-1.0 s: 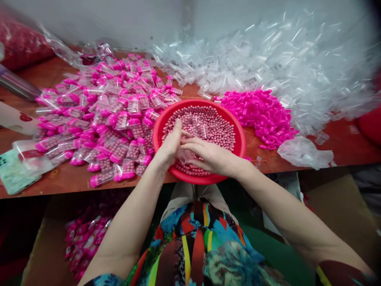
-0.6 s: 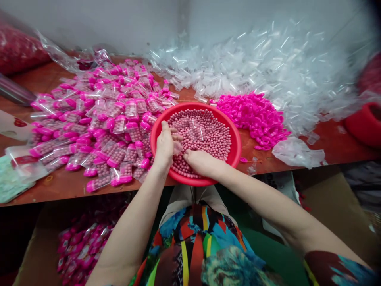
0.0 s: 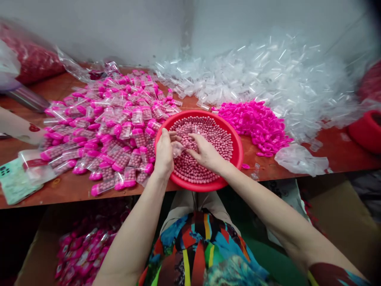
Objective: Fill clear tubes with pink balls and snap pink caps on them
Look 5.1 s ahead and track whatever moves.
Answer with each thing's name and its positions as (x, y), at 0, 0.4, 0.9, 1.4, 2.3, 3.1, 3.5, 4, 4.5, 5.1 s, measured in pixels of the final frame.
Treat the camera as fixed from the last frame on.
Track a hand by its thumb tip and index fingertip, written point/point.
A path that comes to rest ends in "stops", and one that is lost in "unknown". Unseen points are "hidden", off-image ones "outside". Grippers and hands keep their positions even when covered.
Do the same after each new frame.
clear tube with pink balls: (177, 149) (182, 150) (188, 147) hidden hidden hidden hidden hidden hidden hidden
clear tube with pink balls: hidden hidden hidden (200, 149) (216, 147) (211, 158) (211, 156) (217, 150) (220, 160) (219, 159)
pink cap: hidden hidden hidden hidden hidden hidden hidden (248, 162) (245, 154) (246, 139)
left hand: (163, 126)/(177, 133) (177, 129)/(184, 130) (161, 127)/(182, 130) unknown
right hand: (186, 150)/(184, 136) (186, 149)/(187, 149) (208, 154)/(207, 156) (198, 153)/(197, 143) (216, 151)/(217, 136) (249, 131)/(243, 130) (220, 137)/(217, 130) (251, 149)/(245, 146) (244, 152)/(243, 153) (245, 140)/(246, 141)

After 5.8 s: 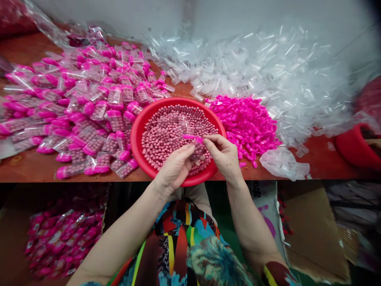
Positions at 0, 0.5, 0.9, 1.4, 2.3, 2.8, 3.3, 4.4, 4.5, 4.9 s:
clear tube with pink balls: (197, 152) (194, 155) (202, 168) (199, 164) (194, 153) (178, 138) (129, 105) hidden hidden hidden
pink cap: (194, 139) (191, 142) (214, 166) (207, 158) (194, 142) (177, 126) hidden hidden hidden hidden
left hand: (197, 146)/(202, 145) (198, 147)/(198, 148) (216, 172)/(214, 176) (207, 152)/(204, 161) (200, 143)/(201, 141) (186, 126)/(185, 127) (144, 105)/(138, 94) (195, 143)/(195, 143) (196, 144)/(197, 143) (197, 146)/(198, 145)
right hand: (205, 141)/(203, 138) (201, 151)/(195, 150) (200, 127)/(185, 142) (200, 137)/(189, 147) (189, 158)/(191, 136) (172, 144)/(172, 122) (162, 136)/(161, 134) (226, 142)/(222, 139) (239, 144)/(235, 141) (230, 160)/(228, 155)

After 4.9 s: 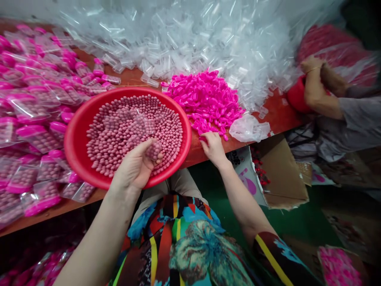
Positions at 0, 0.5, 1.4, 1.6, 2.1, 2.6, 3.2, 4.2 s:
clear tube with pink balls: (153, 153) (154, 153) (150, 156) (159, 165) (153, 160) (149, 152) (102, 136) hidden
pink cap: (204, 139) (204, 131) (141, 139) (168, 156) (158, 154) (149, 140) (88, 121) hidden
left hand: (154, 141)/(155, 140) (157, 143)/(157, 139) (154, 147)/(156, 143) (169, 163)/(173, 160) (162, 150)/(162, 153) (151, 142)/(153, 139) (96, 124)/(97, 122) (152, 150)/(155, 147)
right hand: (200, 143)/(198, 139) (201, 127)/(200, 124) (158, 146)/(152, 148) (155, 122)/(149, 132) (143, 122)/(137, 139) (155, 119)/(146, 119) (116, 152)/(107, 124) (155, 153)/(152, 142)

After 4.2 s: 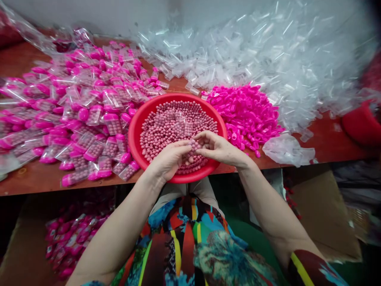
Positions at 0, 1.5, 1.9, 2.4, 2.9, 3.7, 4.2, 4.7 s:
clear tube with pink balls: (192, 149) (185, 152) (183, 151) (183, 150) (183, 149) (192, 149) (193, 149) (190, 149)
pink cap: hidden hidden hidden hidden hidden (241, 157) (219, 136) (192, 139)
left hand: (196, 149)/(198, 147) (187, 145)/(188, 150) (187, 144)/(187, 150) (186, 143)/(189, 144) (184, 142)/(186, 144) (191, 144)/(192, 138) (191, 148)/(197, 139) (194, 146)/(195, 141)
right hand: (196, 152)/(195, 142) (189, 156)/(192, 150) (191, 150)/(188, 144) (192, 148)/(188, 144) (190, 148)/(193, 146) (247, 157)/(242, 152) (217, 142)/(223, 137) (197, 141)/(193, 139)

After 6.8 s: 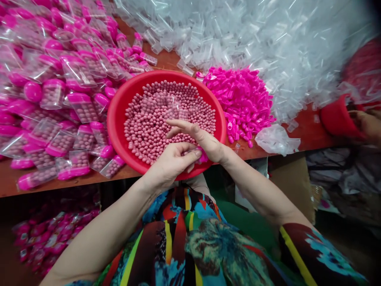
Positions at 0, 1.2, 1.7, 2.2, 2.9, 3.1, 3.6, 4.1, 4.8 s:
clear tube with pink balls: (192, 156) (191, 145) (188, 148) hidden hidden hidden hidden hidden hidden
pink cap: (202, 157) (192, 133) (189, 137) hidden hidden hidden hidden hidden hidden
clear tube with pink balls: hidden hidden hidden (181, 115) (184, 135) (187, 142) (186, 145) (188, 143) (194, 143)
pink cap: hidden hidden hidden hidden hidden hidden hidden (231, 143) (229, 130)
left hand: (208, 152)/(202, 161) (198, 137)/(199, 133) (196, 138)/(197, 139) unknown
right hand: (194, 118)/(167, 123) (181, 150)/(187, 124) (178, 152)/(185, 137) (183, 116)/(183, 110) (189, 132)/(189, 130) (195, 146)/(189, 136) (214, 128)/(209, 124) (229, 140)/(227, 138) (229, 137)/(227, 129)

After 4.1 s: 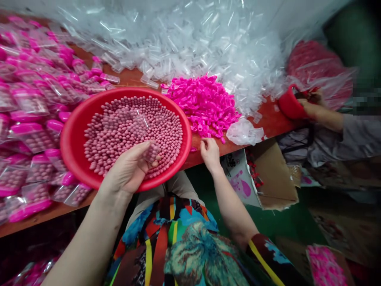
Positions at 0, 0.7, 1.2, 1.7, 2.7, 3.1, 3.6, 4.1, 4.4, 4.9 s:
clear tube with pink balls: (152, 153) (155, 152) (152, 156) (151, 158) (153, 163) (149, 164) (149, 153) (151, 159) (150, 154) (18, 113)
pink cap: (204, 144) (191, 133) (153, 143) (150, 145) (162, 156) (160, 162) (148, 141) (148, 147) (148, 141) hidden
left hand: (151, 144)/(154, 143) (156, 150)/(157, 144) (154, 149)/(155, 144) (150, 147)/(153, 144) (158, 155)/(162, 156) (163, 158)/(162, 161) (149, 145)/(148, 143) (151, 146)/(150, 147) (149, 145)/(149, 143) (67, 103)/(55, 97)
right hand: (201, 142)/(200, 140) (192, 140)/(189, 133) (161, 148)/(158, 144) (157, 145)/(153, 146) (173, 118)/(142, 128) (146, 132)/(131, 131) (148, 164)/(150, 135) (144, 161)/(151, 150) (143, 162)/(148, 137) (141, 134)/(136, 129)

